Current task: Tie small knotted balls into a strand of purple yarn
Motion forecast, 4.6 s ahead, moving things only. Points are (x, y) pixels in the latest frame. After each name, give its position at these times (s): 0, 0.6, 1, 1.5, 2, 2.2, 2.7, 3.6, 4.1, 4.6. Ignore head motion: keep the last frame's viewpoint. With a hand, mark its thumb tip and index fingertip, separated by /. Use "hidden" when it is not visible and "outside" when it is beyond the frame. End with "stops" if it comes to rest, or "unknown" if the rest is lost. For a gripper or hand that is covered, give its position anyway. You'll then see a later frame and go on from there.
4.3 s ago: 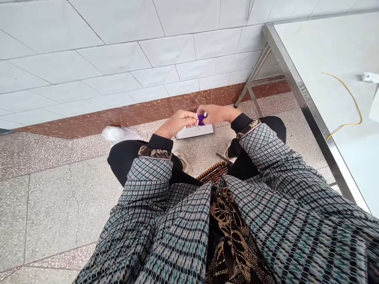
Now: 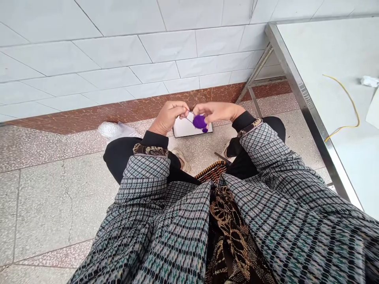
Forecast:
large purple yarn ball: (200, 121) (199, 117) (208, 82) (201, 114) (200, 106) (200, 106) (198, 119) (210, 97) (188, 132) (193, 115)
left hand: (187, 113)/(186, 117) (184, 112)/(185, 115) (196, 124)/(191, 131) (192, 119)/(189, 125) (193, 118)/(193, 124) (183, 110)/(184, 114) (186, 105)/(183, 112) (193, 132)/(189, 137) (167, 117)/(167, 124) (183, 102)/(181, 106)
right hand: (201, 123)/(197, 111) (200, 121)/(197, 110) (205, 72)/(211, 80) (203, 116)/(200, 108) (199, 110)/(199, 101) (198, 110)/(196, 101) (196, 120)/(199, 111) (205, 93)/(208, 93) (193, 135)/(182, 123) (193, 113)/(192, 102)

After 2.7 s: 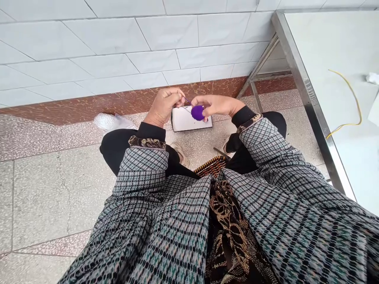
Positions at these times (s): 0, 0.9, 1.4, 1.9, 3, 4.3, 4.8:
large purple yarn ball: (198, 113) (212, 89) (188, 125) (193, 108) (190, 97) (203, 62) (190, 98)
left hand: (186, 98)/(182, 105) (193, 126)/(189, 130) (166, 109)/(166, 116) (183, 94)/(181, 98) (183, 87)/(183, 91) (176, 85)/(175, 89) (179, 83)/(177, 87)
right hand: (197, 114)/(199, 105) (206, 84)/(209, 85) (193, 128)/(182, 115) (194, 106)/(193, 95) (191, 98)/(187, 88) (201, 62)/(200, 55) (193, 102)/(189, 92)

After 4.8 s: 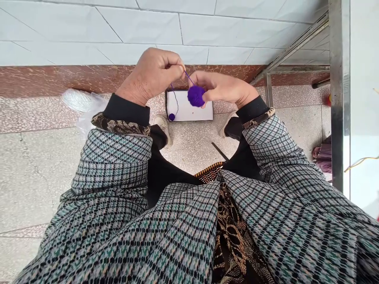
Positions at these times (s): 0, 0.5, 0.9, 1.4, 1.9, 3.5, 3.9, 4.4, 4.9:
large purple yarn ball: (197, 96) (197, 100) (221, 32) (238, 14) (213, 38) (203, 63) (194, 93) (193, 90) (199, 73)
left hand: (182, 74)/(179, 80) (185, 77)/(185, 85) (198, 97)/(196, 104) (190, 85)/(191, 91) (182, 76)/(184, 84) unknown
right hand: (200, 104)/(195, 87) (203, 104)/(194, 90) (218, 35)/(225, 33) (235, 21)/(239, 22) (213, 48)/(214, 30) (201, 67)/(201, 55) (193, 95)/(195, 78) (194, 95)/(192, 79) (199, 80)/(197, 65)

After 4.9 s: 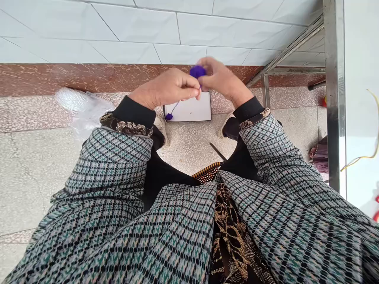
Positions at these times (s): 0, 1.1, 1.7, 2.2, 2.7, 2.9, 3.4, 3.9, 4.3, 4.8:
large purple yarn ball: (198, 74) (209, 39) (206, 62) (217, 49) (283, 3) outside (209, 87) (205, 104) (242, 62) (242, 100)
left hand: (195, 94)/(195, 100) (196, 91)/(195, 98) (199, 92)/(197, 99) (197, 94)/(197, 100) (179, 116)/(174, 119) (170, 123)/(163, 125) (179, 85)/(186, 81) (196, 99)/(187, 114) (178, 101)/(170, 110) (141, 73)/(148, 83)
right hand: (197, 81)/(196, 66) (202, 49)/(208, 43) (202, 68)/(206, 57) (208, 39)/(209, 44) outside/(278, 5) outside (200, 83)/(195, 83) (201, 99)/(195, 100) (238, 45)/(231, 62) (236, 81)/(236, 90)

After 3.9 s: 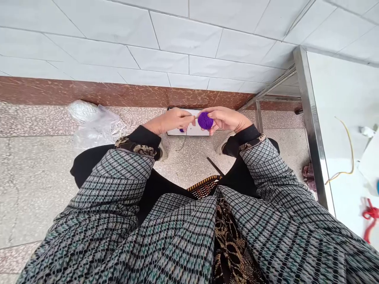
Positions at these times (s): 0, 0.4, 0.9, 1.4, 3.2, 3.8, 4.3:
large purple yarn ball: (205, 121) (237, 90) (237, 119) (240, 126) (241, 125) (210, 139) (212, 156)
left hand: (198, 117)/(189, 128) (182, 117)/(174, 124) (154, 93)/(159, 102) (188, 124)/(184, 109) (198, 123)/(207, 106) (203, 148)/(211, 131) (212, 162)/(216, 154)
right hand: (203, 117)/(197, 117) (234, 79)/(229, 90) (232, 104)/(232, 111) (236, 110)/(240, 114) (249, 101)/(232, 115) (206, 134)/(207, 135) (208, 145)/(209, 158)

